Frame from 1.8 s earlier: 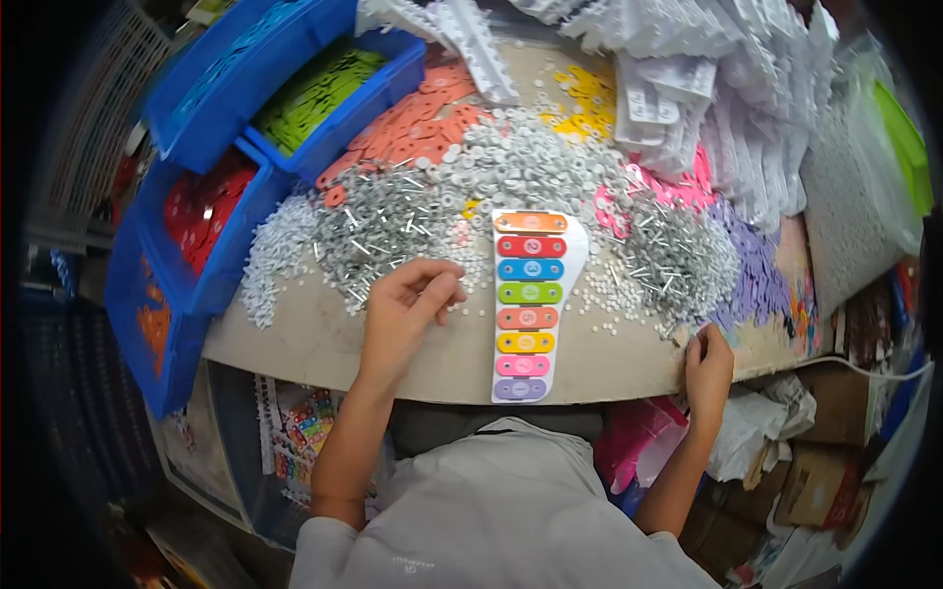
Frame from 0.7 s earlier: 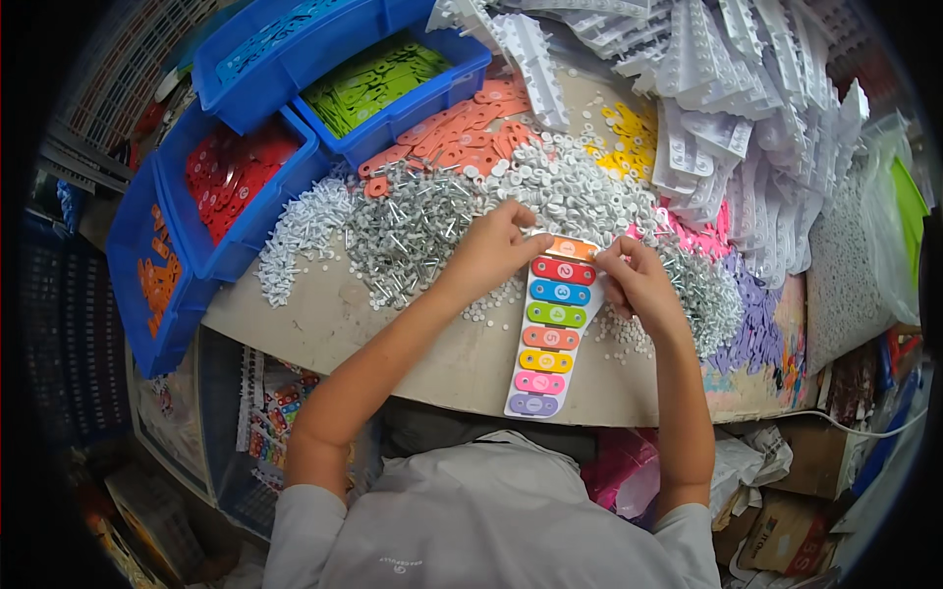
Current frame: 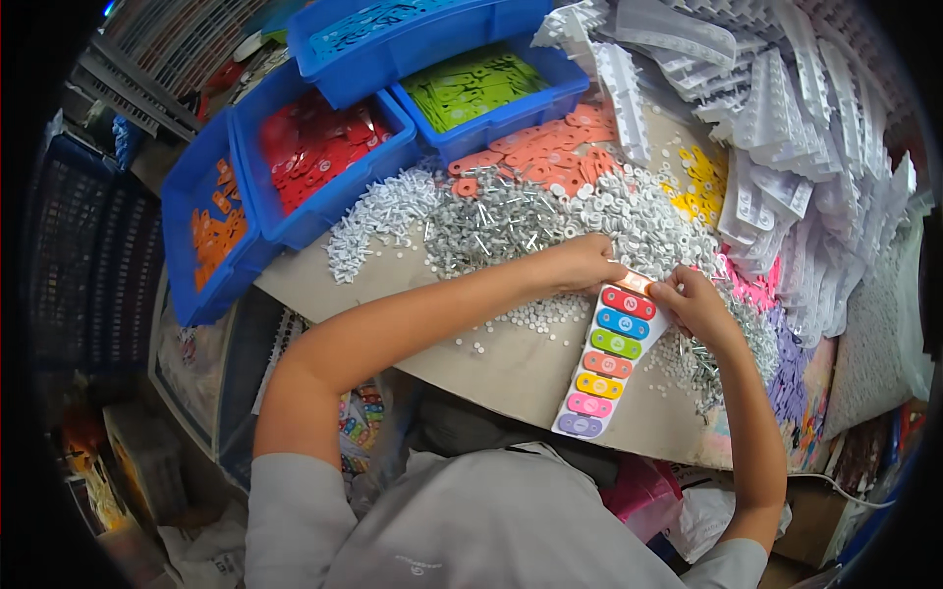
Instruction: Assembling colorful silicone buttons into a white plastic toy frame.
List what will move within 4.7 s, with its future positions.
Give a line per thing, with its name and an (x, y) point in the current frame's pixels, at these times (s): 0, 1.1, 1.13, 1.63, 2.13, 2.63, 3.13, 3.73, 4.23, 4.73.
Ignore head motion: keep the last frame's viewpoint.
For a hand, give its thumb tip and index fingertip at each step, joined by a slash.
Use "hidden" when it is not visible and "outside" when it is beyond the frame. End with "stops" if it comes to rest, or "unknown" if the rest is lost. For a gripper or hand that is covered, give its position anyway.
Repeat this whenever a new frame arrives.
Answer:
left hand: (624, 275)/(608, 276) (394, 237)/(391, 231) (395, 237)/(392, 233) (482, 293)/(478, 284) (595, 295)/(599, 294) (610, 286)/(608, 288) (619, 291)/(595, 283) (604, 288)/(589, 277) (383, 237)/(375, 233) (380, 239)/(377, 241)
right hand: (651, 287)/(666, 300) (742, 414)/(743, 412) (743, 413)/(744, 411) (741, 406)/(740, 406) (660, 321)/(660, 325) (656, 306)/(658, 313) (645, 302)/(660, 296) (654, 306)/(669, 297) (736, 414)/(732, 417) (731, 408)/(732, 409)

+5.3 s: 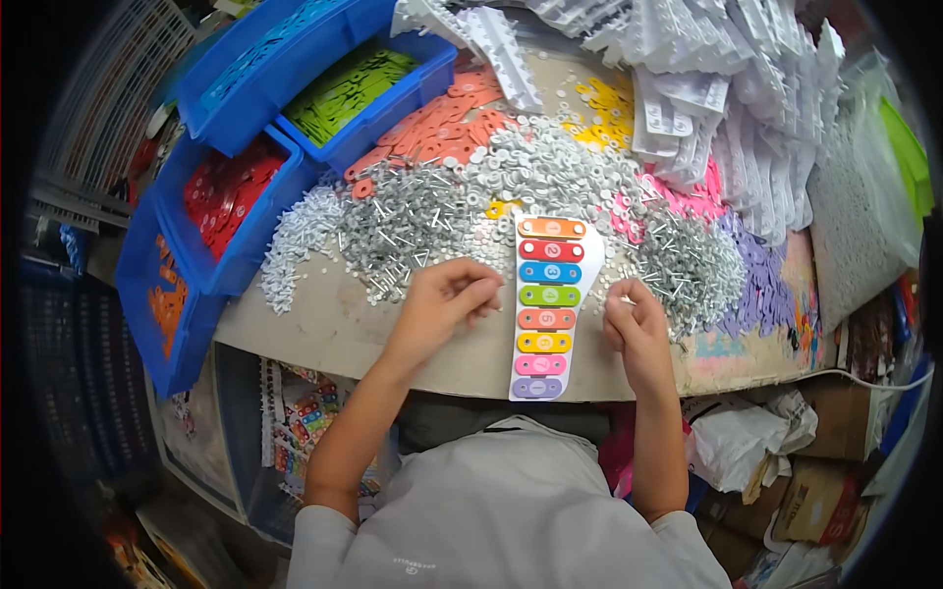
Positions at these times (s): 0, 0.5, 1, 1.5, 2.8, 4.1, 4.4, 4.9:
left hand: (486, 283)/(492, 278) (531, 265)/(528, 258) (545, 263)/(525, 241) (549, 270)/(528, 241) (337, 261)/(342, 259) (529, 292)/(521, 279) (544, 293)/(527, 281) (551, 291)/(537, 274)
right hand: (610, 299)/(610, 302) (584, 269)/(591, 275) (580, 260)/(597, 243) (576, 269)/(590, 251) (733, 334)/(734, 332) (581, 303)/(590, 300) (581, 296)/(587, 306) (580, 289)/(579, 293)

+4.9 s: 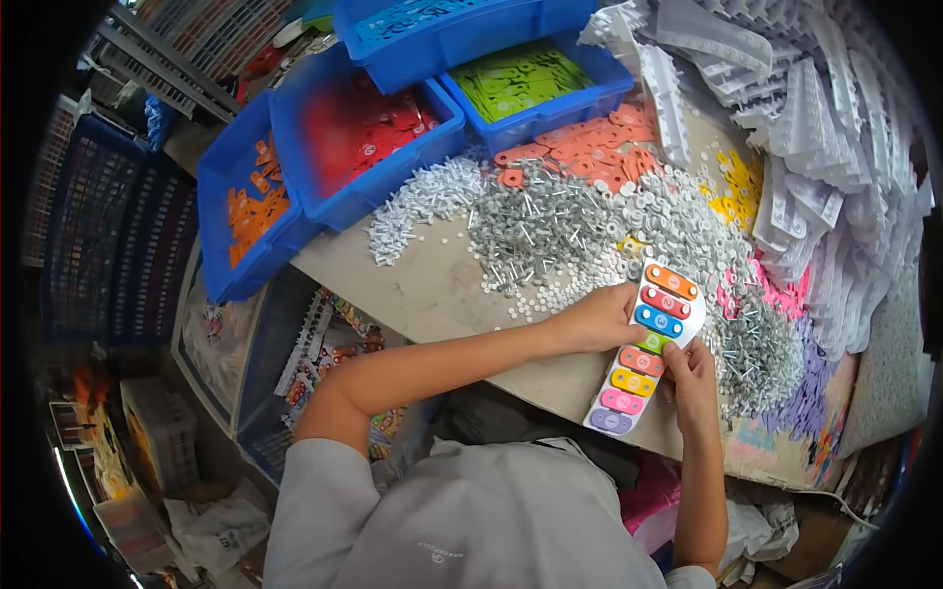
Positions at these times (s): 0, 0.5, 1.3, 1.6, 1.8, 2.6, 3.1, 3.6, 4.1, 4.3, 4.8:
left hand: (645, 336)/(636, 316) (453, 220)/(459, 213) (590, 356)/(587, 343) (614, 351)/(619, 347) (617, 357)/(621, 354) (627, 354)/(624, 340) (648, 360)/(628, 330) (651, 360)/(644, 320) (424, 239)/(426, 224) (410, 240)/(411, 232) (405, 242)/(402, 232)
right hand: (669, 342)/(665, 346) (781, 409)/(788, 405) (770, 406)/(769, 408) (780, 414)/(778, 415) (768, 409)/(770, 406) (659, 377)/(668, 373) (654, 363)/(647, 385) (658, 362)/(646, 379) (762, 430)/(766, 431) (757, 427)/(759, 431) (755, 421)/(754, 427)

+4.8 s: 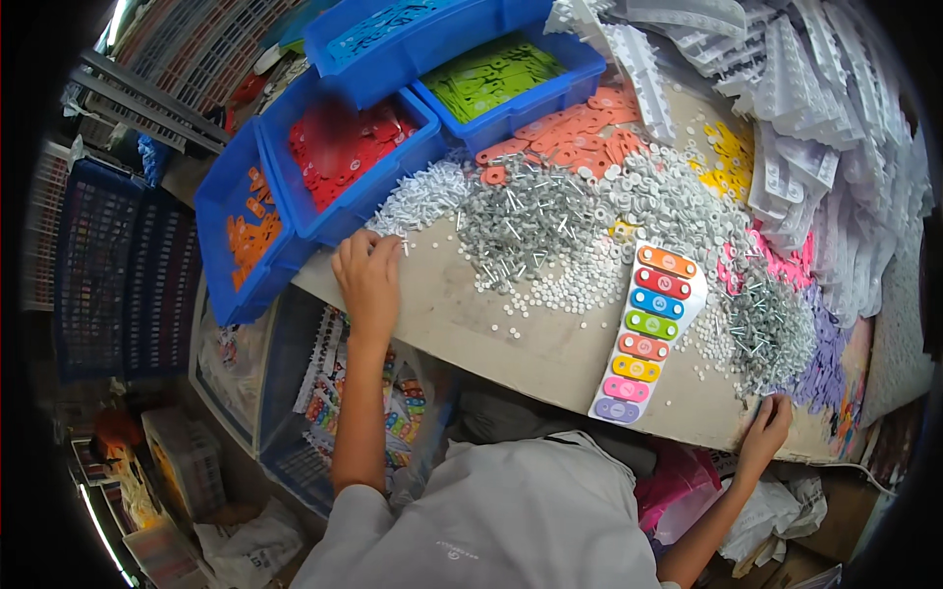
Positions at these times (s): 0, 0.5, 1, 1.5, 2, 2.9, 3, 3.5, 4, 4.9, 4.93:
left hand: (398, 250)/(394, 240) (401, 247)/(396, 239) (573, 357)/(580, 338) (612, 364)/(615, 362) (620, 365)/(611, 341) (625, 365)/(609, 348) (610, 360)/(600, 340) (430, 214)/(432, 208) (430, 227)/(432, 221) (594, 385)/(598, 383) (595, 384)/(599, 383)
right hand: (772, 397)/(772, 403) (750, 396)/(753, 391) (666, 383)/(665, 378) (651, 372)/(657, 374) (646, 369)/(653, 369) (647, 367)/(645, 364) (660, 361)/(656, 363) (673, 359)/(669, 362) (785, 407)/(785, 408) (644, 394)/(653, 393) (642, 394)/(652, 393)

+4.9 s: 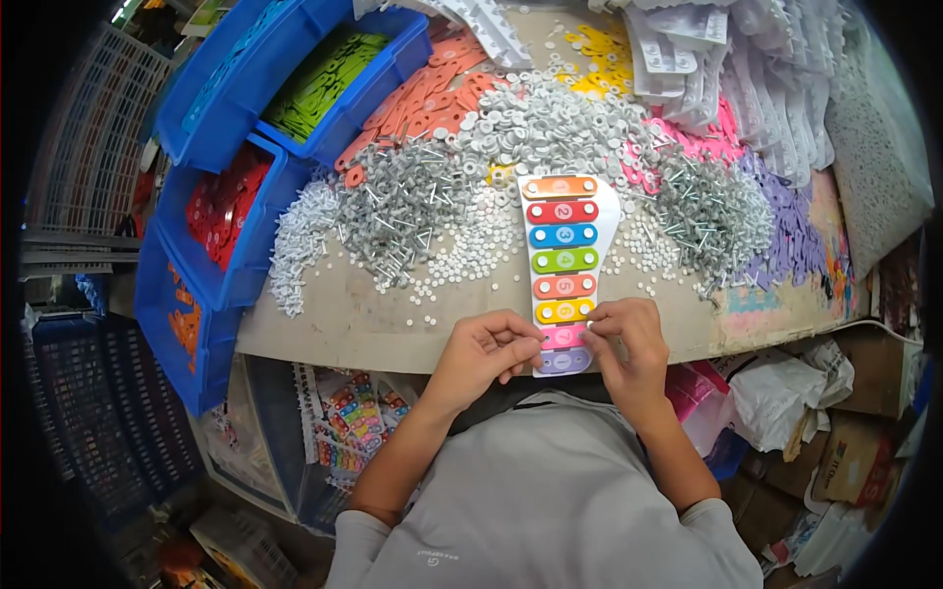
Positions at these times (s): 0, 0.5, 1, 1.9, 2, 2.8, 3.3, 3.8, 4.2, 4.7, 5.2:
toy xylophone with colorful keys: (566, 274) (566, 274) (568, 272) (562, 273) (562, 273) (562, 273) (562, 273) (572, 269) (560, 270) (354, 437) (365, 467)
left hand: (535, 342)/(540, 338) (556, 341)/(534, 303) (562, 334)/(558, 289) (318, 248)/(310, 251) (317, 247)/(311, 250) (534, 366)/(540, 356) (551, 361)/(530, 325) (578, 342)/(560, 318) (566, 370)/(542, 326) (351, 424)/(357, 407) (359, 457)/(365, 452)
right hand: (592, 334)/(599, 330) (588, 337)/(603, 331) (580, 336)/(579, 334) (717, 286)/(713, 291) (730, 287)/(728, 290) (617, 355)/(621, 360) (589, 359)/(598, 347) (599, 338)/(592, 317) (589, 358)/(586, 325) (465, 430)/(448, 429) (492, 385)/(484, 381)

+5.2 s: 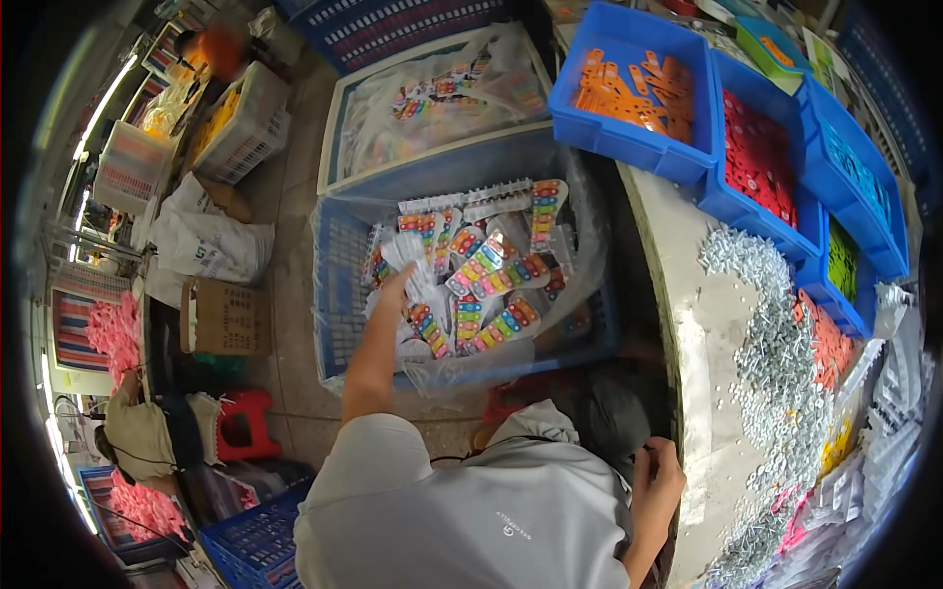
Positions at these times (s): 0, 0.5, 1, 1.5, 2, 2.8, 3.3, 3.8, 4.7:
toy xylophone with colorful keys: (410, 267) (431, 240) hidden hidden hidden hidden hidden hidden hidden
white plastic toy frame: (859, 371) (859, 371) (859, 371) (872, 362) (866, 418) (726, 469) (723, 491) (735, 495) (735, 495)
left hand: (423, 260)/(425, 262) (474, 268)/(472, 262) (732, 415)/(745, 418) (728, 422)/(738, 425) (722, 422)/(739, 422) (709, 456)/(739, 418) (704, 477)/(732, 459) (752, 440)/(766, 432) (792, 419)/(796, 417)
right hand: (651, 456)/(656, 449) (654, 453)/(657, 450) (717, 493)/(720, 494) (848, 372)/(866, 378) (836, 437)/(856, 433) (763, 457)/(748, 451) (750, 519)/(751, 521) (735, 523)/(737, 526) (748, 480)/(756, 482)

